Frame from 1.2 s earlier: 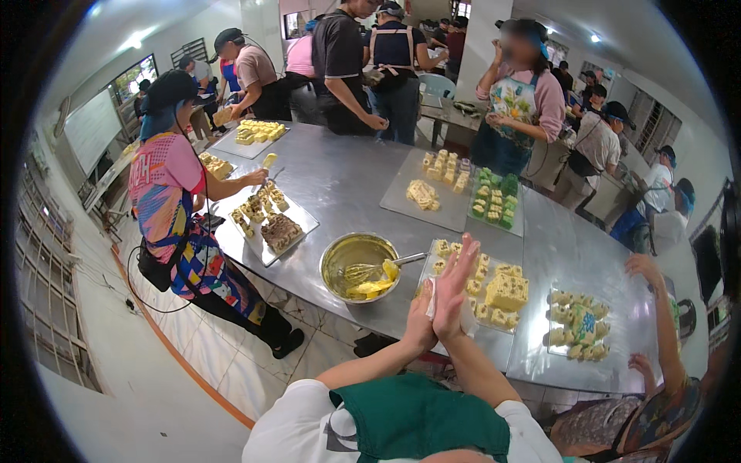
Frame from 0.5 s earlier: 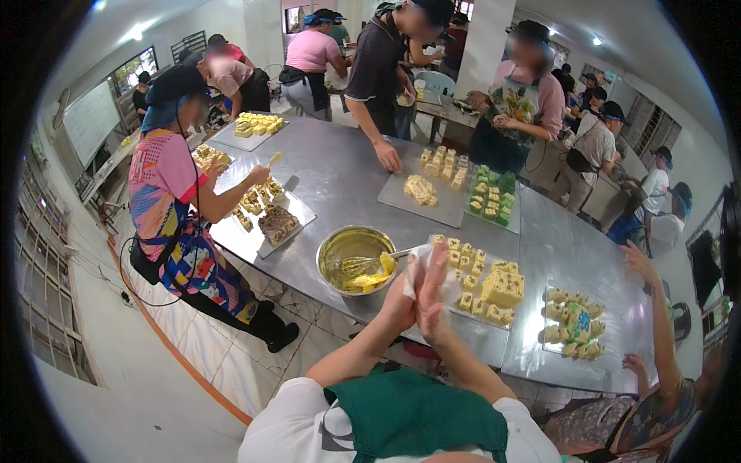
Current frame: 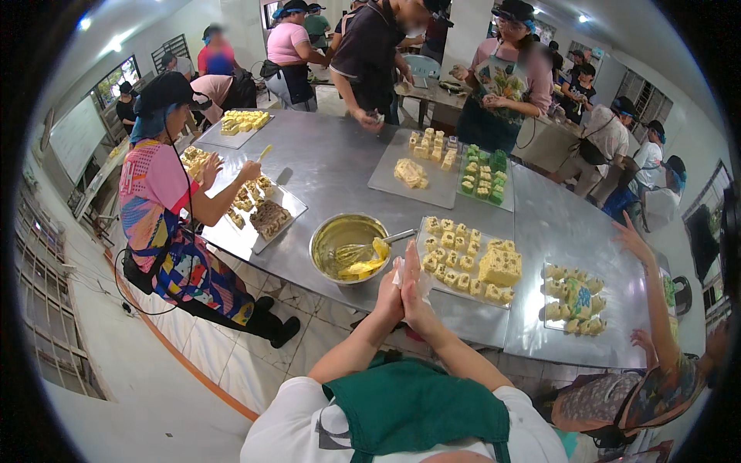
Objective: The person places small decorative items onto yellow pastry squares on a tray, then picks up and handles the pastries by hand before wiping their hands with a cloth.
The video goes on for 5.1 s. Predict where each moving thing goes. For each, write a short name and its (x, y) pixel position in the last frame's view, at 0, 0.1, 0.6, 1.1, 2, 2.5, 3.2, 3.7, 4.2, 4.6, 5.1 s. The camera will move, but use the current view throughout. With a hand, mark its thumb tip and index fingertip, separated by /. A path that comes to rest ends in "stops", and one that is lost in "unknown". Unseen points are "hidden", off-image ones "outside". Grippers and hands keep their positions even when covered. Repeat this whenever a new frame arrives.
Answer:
white wiping cloth: (405, 278) (407, 279) (388, 263) (400, 260) (392, 264) (389, 253) (402, 246) (385, 263) (397, 260) (461, 284) (496, 325)
left hand: (402, 261)/(414, 259) (400, 261)/(415, 266) (374, 250)/(389, 253) (409, 263)/(414, 257) (372, 242)/(393, 240) (401, 248)/(393, 272) (394, 239)/(411, 241) (357, 224)/(379, 242) (360, 222)/(382, 246) (451, 267)/(461, 278) (503, 324)/(486, 339)
right hand: (418, 289)/(419, 243) (418, 286)/(417, 245) (461, 273)/(440, 242) (413, 303)/(425, 254) (463, 271)/(432, 239) (444, 244)/(425, 233) (413, 282)/(405, 244) (387, 307)/(380, 268) (397, 304)/(396, 267) (442, 295)/(491, 258) (486, 320)/(533, 277)

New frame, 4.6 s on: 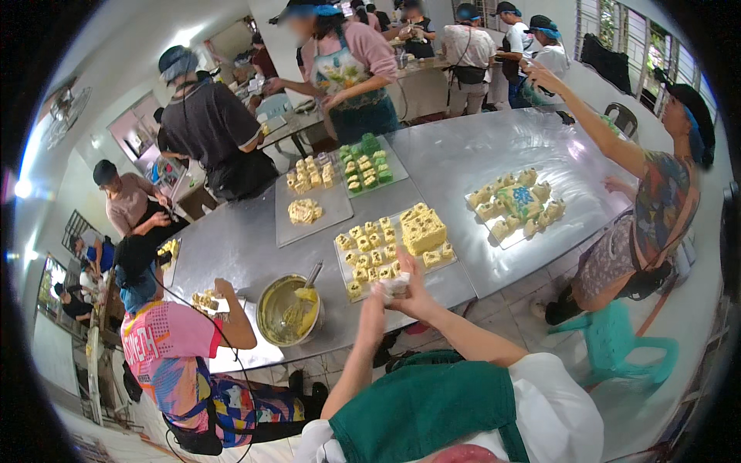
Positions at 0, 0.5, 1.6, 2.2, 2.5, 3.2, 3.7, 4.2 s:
white wiping cloth: (390, 286) (436, 299) (422, 301) (438, 324) (449, 317) (419, 284) (420, 311) (401, 294)
left hand: (371, 284)/(387, 282) (439, 296)/(438, 312) (393, 309)/(385, 290) (442, 304)/(387, 299) (446, 300)/(405, 283) (393, 302)/(426, 286) (396, 319)/(420, 310) (351, 323)/(362, 293)
right hand: (384, 303)/(400, 249) (427, 299)/(436, 246) (436, 297)/(421, 291) (432, 281)/(429, 306) (445, 270)/(442, 298) (434, 296)/(416, 291) (421, 311)/(423, 311) (400, 301)/(385, 292)

